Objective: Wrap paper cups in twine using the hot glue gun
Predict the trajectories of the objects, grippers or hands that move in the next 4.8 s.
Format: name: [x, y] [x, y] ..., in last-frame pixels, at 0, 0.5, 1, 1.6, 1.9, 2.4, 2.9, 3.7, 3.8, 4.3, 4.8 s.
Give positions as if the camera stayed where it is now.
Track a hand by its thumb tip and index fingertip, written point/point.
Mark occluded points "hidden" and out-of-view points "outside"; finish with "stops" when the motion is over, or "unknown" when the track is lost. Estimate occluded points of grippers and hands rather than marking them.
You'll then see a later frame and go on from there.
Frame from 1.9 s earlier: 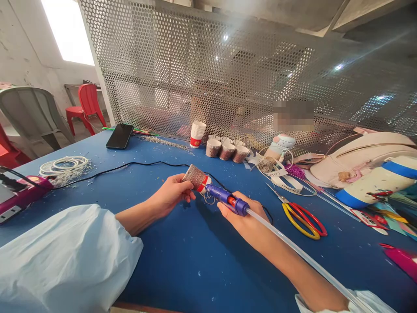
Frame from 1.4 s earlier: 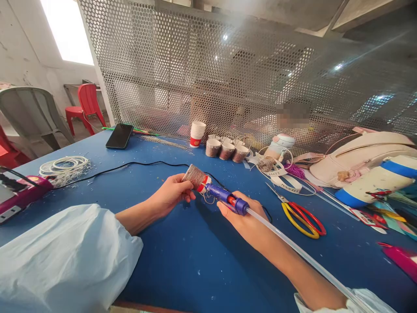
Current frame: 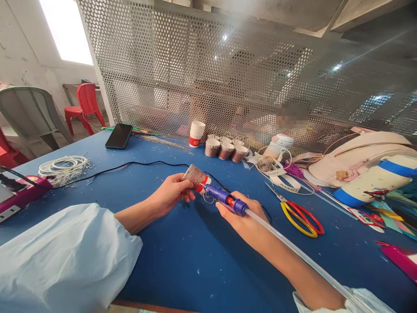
twine-wrapped paper cup: [197, 178] [196, 179] [197, 179] [196, 178] [196, 179] [194, 180] [185, 177] [180, 172] [179, 173] [183, 174] [184, 175]
blue hot glue gun: [224, 198] [223, 202] [223, 202] [225, 199] [229, 196] [239, 186] [233, 181] [227, 177] stops
left hand: [196, 185]/[196, 184] [196, 184]/[197, 183] [196, 185]/[197, 184] [195, 184]/[196, 183] [193, 185]/[194, 184] [190, 184]/[191, 183] [179, 181]/[177, 182] [176, 182]/[178, 178] [177, 182]/[179, 178] [181, 186]/[183, 179] [182, 186]/[183, 180]
right hand: [219, 203]/[229, 212] [218, 207]/[226, 212] [218, 206]/[225, 210] [219, 204]/[228, 211] [221, 200]/[232, 209] [229, 189]/[233, 203] [227, 183]/[228, 184] [223, 178]/[223, 183] [222, 178]/[223, 183] [222, 180]/[222, 182] [223, 181]/[222, 184]

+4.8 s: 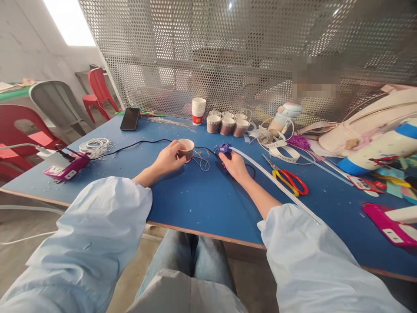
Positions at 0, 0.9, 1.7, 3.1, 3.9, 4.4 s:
blue hot glue gun: [225, 151] [224, 151] [227, 153] [218, 158] [218, 160] [223, 160]
left hand: [184, 158]/[185, 153] [185, 157]/[186, 153] [189, 159]/[190, 154] [156, 147]/[156, 142] [159, 150]/[158, 147] [177, 145]/[177, 139]
right hand: [220, 153]/[221, 156] [220, 154]/[221, 156] [223, 155]/[225, 159] [216, 162]/[213, 165] [213, 167]/[213, 170] [219, 168]/[217, 169]

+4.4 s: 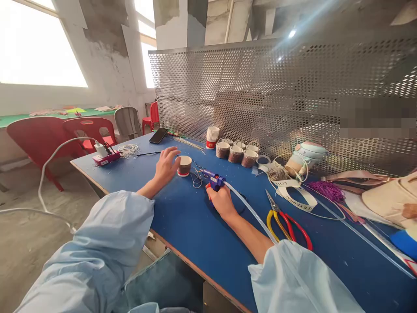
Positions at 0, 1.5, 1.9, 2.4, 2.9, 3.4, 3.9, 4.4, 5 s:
twine-wrapped paper cup: [184, 166] [195, 148] [198, 151] [199, 156] [197, 155] [196, 152] stops
blue hot glue gun: [214, 181] [216, 145] [220, 147] [217, 153] [210, 158] [221, 143] [216, 156] stops
left hand: [178, 157]/[180, 153] [195, 146]/[194, 150] [198, 149]/[199, 153] [198, 156]/[196, 155] [201, 157]/[196, 158] [197, 155]/[190, 153] stops
right hand: [208, 187]/[207, 188] [207, 150]/[209, 151] [210, 151]/[212, 155] [207, 156]/[209, 160] [201, 161]/[203, 163] [211, 148]/[212, 152] [209, 158]/[209, 165] [215, 155]/[214, 162] [211, 158]/[210, 164]

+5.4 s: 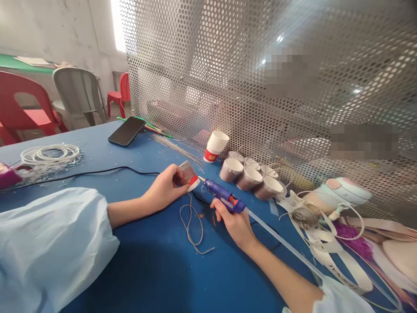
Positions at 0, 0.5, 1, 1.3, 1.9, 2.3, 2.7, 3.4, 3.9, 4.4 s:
blue hot glue gun: [223, 196] [215, 204] [213, 206] [212, 207] [215, 204] [220, 199] [221, 199] [223, 198] [217, 204] [225, 195]
left hand: [190, 185]/[179, 181] [191, 185]/[181, 182] [188, 185]/[181, 183] [187, 185]/[181, 184] [186, 186]/[181, 184] [186, 188]/[184, 179] [186, 188]/[190, 166] stops
right hand: [215, 199]/[214, 209] [207, 208]/[215, 217] [206, 209]/[213, 216] [205, 210]/[211, 216] [207, 207]/[215, 216] [211, 203]/[219, 216] [212, 202]/[221, 216] [213, 201]/[222, 218] [208, 207]/[218, 219] [216, 198]/[224, 216]

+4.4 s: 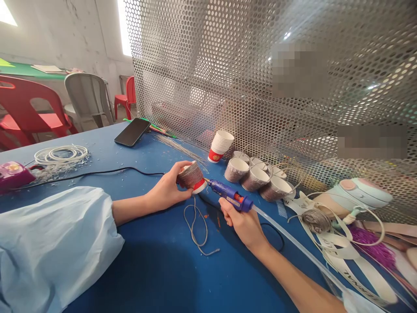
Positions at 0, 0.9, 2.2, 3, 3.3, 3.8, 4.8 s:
twine-wrapped paper cup: [192, 177] [192, 177] [194, 176] [207, 235] [206, 252] [206, 270] [208, 271]
left hand: [191, 189]/[193, 165] [191, 189]/[192, 165] [191, 179]/[182, 187] [198, 243]/[190, 255] [203, 251]/[198, 259] [201, 262]/[197, 273] [201, 271]/[187, 285]
right hand: [220, 198]/[229, 217] [221, 195]/[230, 214] [246, 222]/[251, 215] [200, 273]/[213, 258] [220, 280]/[217, 281] [224, 286]/[214, 301] [233, 279]/[221, 287]

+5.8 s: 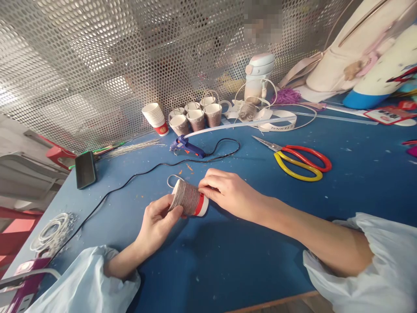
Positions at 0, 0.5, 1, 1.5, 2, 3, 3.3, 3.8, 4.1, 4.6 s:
twine-wrapped paper cup: [190, 198] [190, 199] [190, 199] [189, 200] [186, 186] [171, 181] [154, 174] stops
left hand: [182, 205]/[184, 214] [183, 199]/[185, 207] [179, 201]/[184, 209] [175, 199]/[180, 204] [176, 193]/[182, 193] [173, 186]/[171, 188] [164, 178]/[164, 177] [194, 214]/[198, 208] [193, 210]/[194, 212] [191, 206]/[189, 212]
right hand: [200, 187]/[201, 194] [201, 187]/[202, 195] [201, 185]/[201, 190] [202, 179]/[200, 183] [226, 155]/[221, 153] [236, 138]/[235, 136] [222, 152]/[222, 151] [193, 202]/[197, 198] [192, 204]/[196, 214] [191, 205]/[192, 218]

